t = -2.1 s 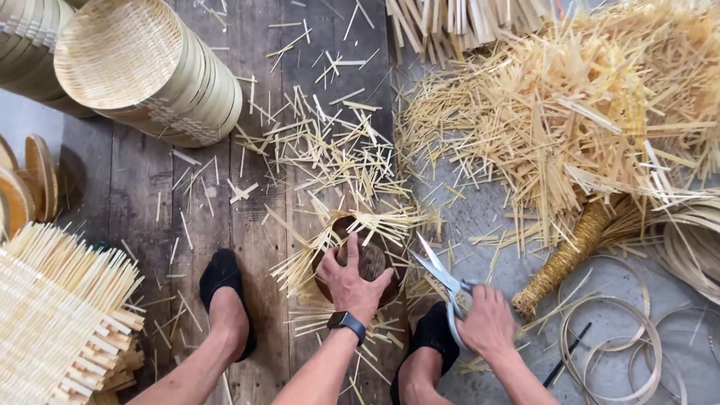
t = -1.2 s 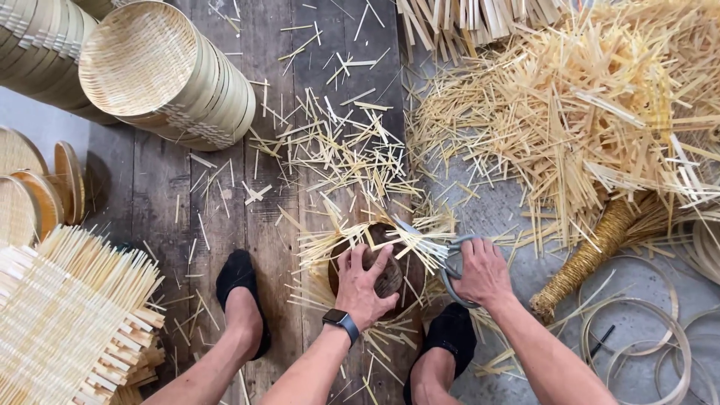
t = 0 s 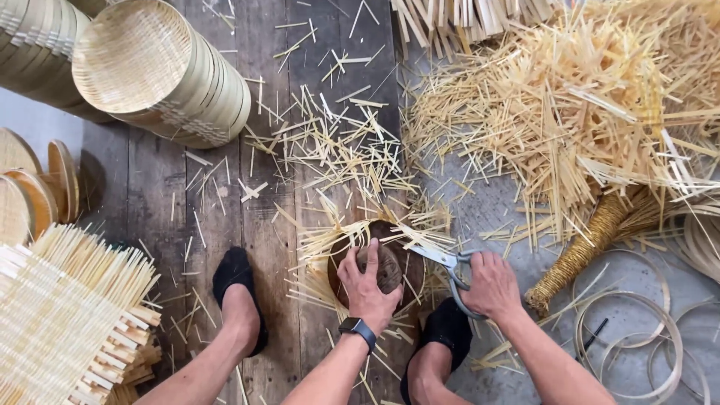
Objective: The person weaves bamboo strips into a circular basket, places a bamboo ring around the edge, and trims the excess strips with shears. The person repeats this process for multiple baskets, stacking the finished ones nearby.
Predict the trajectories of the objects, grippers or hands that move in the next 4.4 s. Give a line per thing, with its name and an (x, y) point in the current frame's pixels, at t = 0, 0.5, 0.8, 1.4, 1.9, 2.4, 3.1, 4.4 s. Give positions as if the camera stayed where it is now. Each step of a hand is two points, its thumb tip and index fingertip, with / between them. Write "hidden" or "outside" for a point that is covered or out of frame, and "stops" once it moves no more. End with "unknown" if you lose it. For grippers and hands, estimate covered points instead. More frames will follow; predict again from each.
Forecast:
large metal shears: (448, 261) (434, 249) (435, 249) (432, 247) (438, 251) (443, 248) (438, 247) (464, 239)
round dark wooden mold with knob: (376, 268) (375, 274) (370, 272) (373, 276) (372, 276) (371, 271) (373, 275) (379, 287)
round woven bamboo basket: (376, 268) (375, 274) (370, 272) (373, 276) (372, 276) (371, 271) (373, 275) (379, 287)
left hand: (397, 289)/(373, 239) (380, 301)/(388, 247) (398, 290)/(357, 239) (380, 306)/(365, 241) (396, 297)/(351, 238) (394, 297)/(361, 239) (398, 305)/(384, 246) (385, 221)/(373, 231)
right hand: (454, 279)/(472, 261) (451, 261)/(458, 243) (462, 263)/(467, 247) (462, 256)/(455, 243) (461, 260)/(464, 251) (457, 258)/(470, 247) (464, 255)/(461, 244) (464, 268)/(492, 243)

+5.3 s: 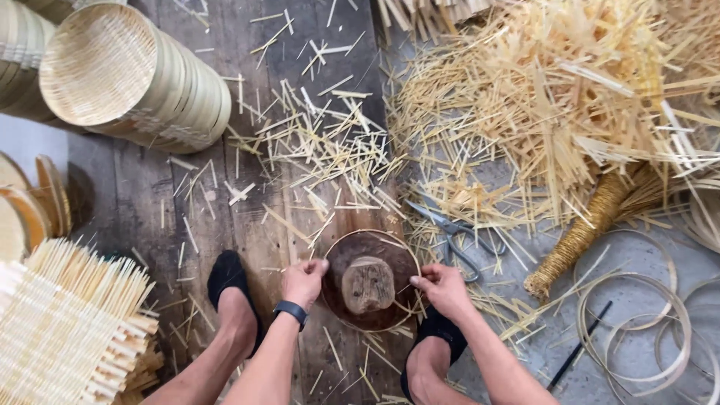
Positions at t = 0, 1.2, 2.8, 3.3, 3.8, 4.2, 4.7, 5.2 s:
round dark wooden mold with knob: (369, 280) (362, 254) (444, 273) (410, 272) (366, 270) (378, 246) (372, 244) (370, 238)
round woven bamboo basket: (369, 281) (358, 256) (109, 74) (74, 67) stops
woven bamboo mat: (59, 332) (59, 332) (59, 332) (59, 332) (59, 332) (59, 332) (59, 366) (8, 336)
left hand: (320, 259)/(315, 264) (332, 287)/(335, 280) (155, 137)/(169, 129) (123, 118)/(135, 107) (318, 247)/(327, 256) (193, 280)/(193, 264) (135, 322)/(143, 309) (12, 309)/(13, 294)
right hand: (414, 279)/(419, 273) (405, 276)/(419, 257) (479, 290)/(468, 261) unknown

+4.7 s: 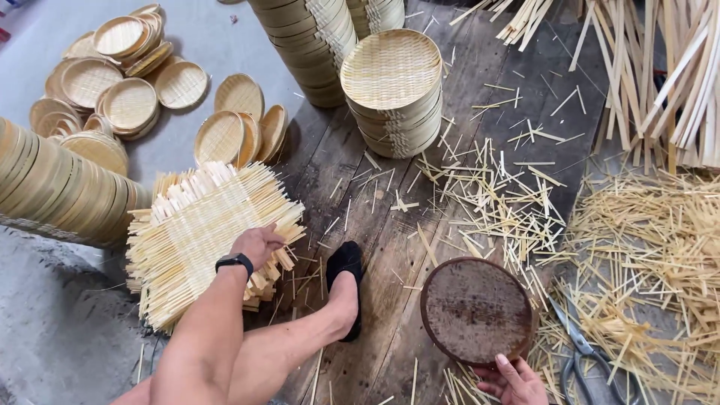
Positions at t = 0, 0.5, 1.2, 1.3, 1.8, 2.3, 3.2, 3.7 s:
woven bamboo mat: (214, 242) (212, 201) (246, 223) (248, 224) (250, 223) (490, 227) (491, 310) (516, 323)
woven bamboo mat: hidden hidden (231, 234) (234, 232) (235, 230) (309, 209) stops
left hand: (275, 247)/(284, 241) (235, 186)/(239, 176) (294, 271)/(301, 233) (292, 270)/(304, 246) (292, 241)/(297, 235) (450, 329)/(453, 321) (456, 361)/(498, 328) (474, 375)/(518, 338)
right hand: (502, 358)/(496, 349) (516, 354)/(508, 354) (518, 364)/(508, 363) (519, 368)/(508, 366) (516, 369)/(505, 369) (593, 353)/(552, 325) (566, 372)/(560, 368) outside

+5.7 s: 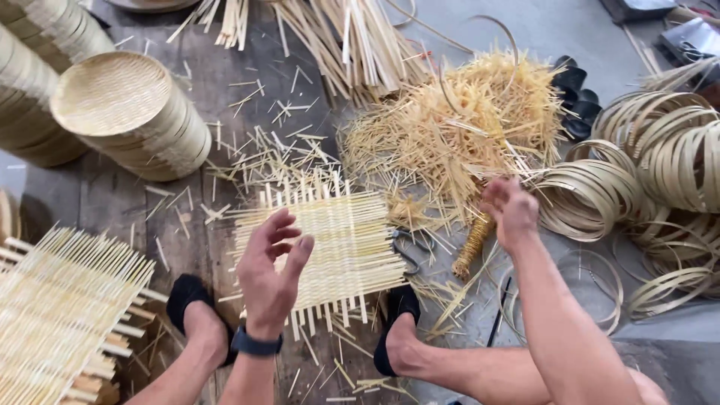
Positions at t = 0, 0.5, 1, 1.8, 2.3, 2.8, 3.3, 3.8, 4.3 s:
pale bamboo ring: hidden (554, 317) (576, 253) (345, 264) (343, 270) (306, 259) (299, 267) (305, 264) (307, 268)
right hand: (518, 181)/(493, 186) (501, 297)/(514, 294) (545, 249)/(550, 248) (423, 218)/(414, 242) (417, 214)/(419, 242) (354, 246)/(358, 234) (344, 251)/(349, 242) (345, 249)/(351, 241) (350, 252)/(354, 243)

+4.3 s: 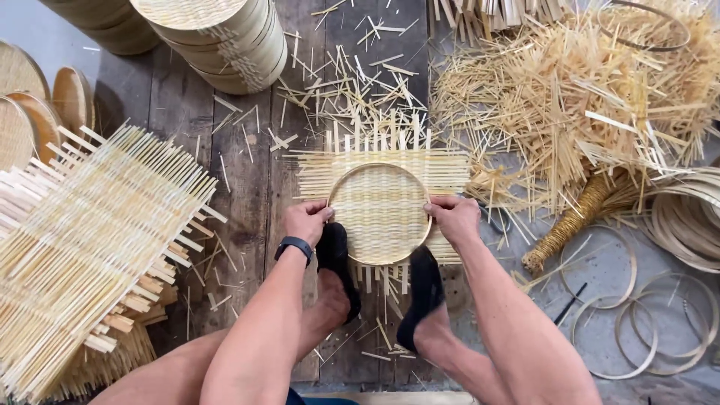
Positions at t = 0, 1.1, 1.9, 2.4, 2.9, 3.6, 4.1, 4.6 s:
large metal shears: (486, 211) (486, 211) (486, 211) (462, 205) (482, 231) (445, 208) (503, 221) (477, 215)
woven bamboo mat: (380, 209) (384, 196) (377, 184) (379, 194) (380, 196) (387, 199) (383, 201) (378, 193)
pale bamboo ring: (379, 214) (384, 197) (381, 179) hidden hidden hidden hidden hidden
left hand: (329, 210)/(326, 203) (377, 154)/(378, 160) (393, 165)/(378, 149) (378, 235)/(380, 217) (398, 217)/(387, 163) (405, 222)/(400, 175) (393, 231)/(407, 184) (394, 216)/(398, 172)
right hand: (427, 208)/(433, 200) (391, 154)/(395, 139) (519, 164)/(523, 168) (472, 238)/(485, 220) (465, 257)/(465, 251) (458, 231)/(468, 218) (474, 239)/(475, 248) (463, 232)/(472, 235)

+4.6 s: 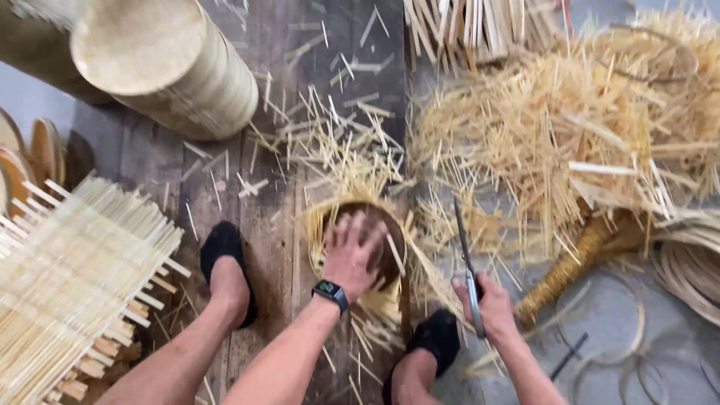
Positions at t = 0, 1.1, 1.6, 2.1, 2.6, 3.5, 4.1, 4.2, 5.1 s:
large metal shears: (469, 276) (444, 253) (449, 259) (449, 262) (446, 256) (439, 268) (443, 259) (444, 256) (433, 255)
round dark wooden mold with knob: (362, 247) (379, 256) (378, 265) stops
woven bamboo mat: (360, 250) (378, 258) (374, 265) stops
left hand: (378, 274)/(379, 229) (376, 292)/(402, 250) (393, 287)/(383, 232) (397, 293)/(371, 239) (401, 290)/(375, 234) (410, 273)/(376, 199) (399, 292)/(372, 232) (399, 291)/(373, 233) (386, 298)/(384, 240)
right hand: (455, 291)/(467, 292) (455, 269)/(467, 264) (464, 270)/(471, 264) (464, 276)/(473, 266) (463, 269)/(471, 260) (445, 282)/(461, 265) (457, 270)/(466, 268) (453, 269)/(467, 261) (445, 273)/(462, 252)

